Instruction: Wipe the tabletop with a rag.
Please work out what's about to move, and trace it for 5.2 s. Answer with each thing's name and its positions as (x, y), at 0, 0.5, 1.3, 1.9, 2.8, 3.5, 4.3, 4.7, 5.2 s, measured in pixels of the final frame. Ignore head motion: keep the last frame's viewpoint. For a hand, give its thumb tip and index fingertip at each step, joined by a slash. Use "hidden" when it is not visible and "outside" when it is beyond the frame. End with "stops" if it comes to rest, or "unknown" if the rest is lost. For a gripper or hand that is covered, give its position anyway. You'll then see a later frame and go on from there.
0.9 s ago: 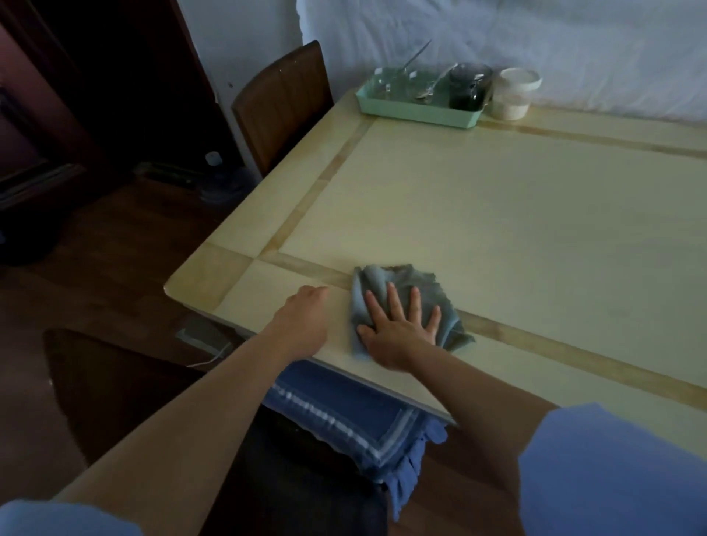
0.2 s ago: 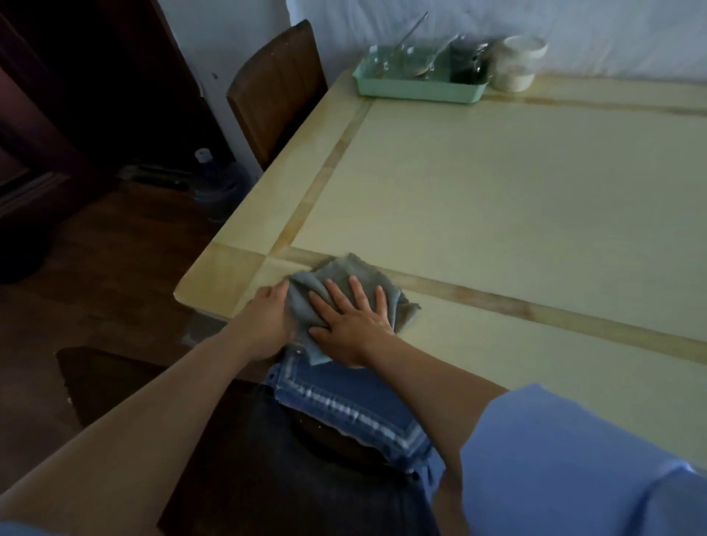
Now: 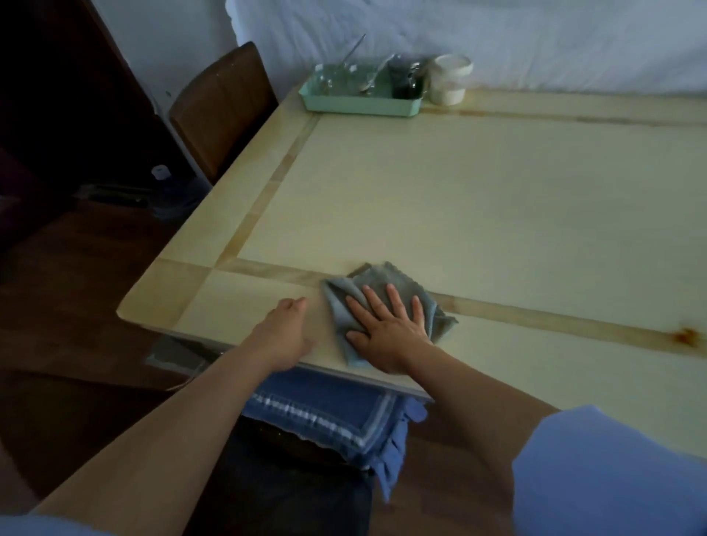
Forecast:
gray-blue rag: (384, 309) (637, 333) outside outside outside outside outside outside outside
left hand: (314, 341)/(301, 297) (430, 358)/(422, 300) (556, 395)/(544, 329) (614, 387)/(599, 318) (698, 417)/(671, 341) outside/(655, 315) outside outside outside
right hand: (347, 328)/(348, 292) (587, 333)/(593, 301) (702, 382)/outside outside outside outside outside outside outside

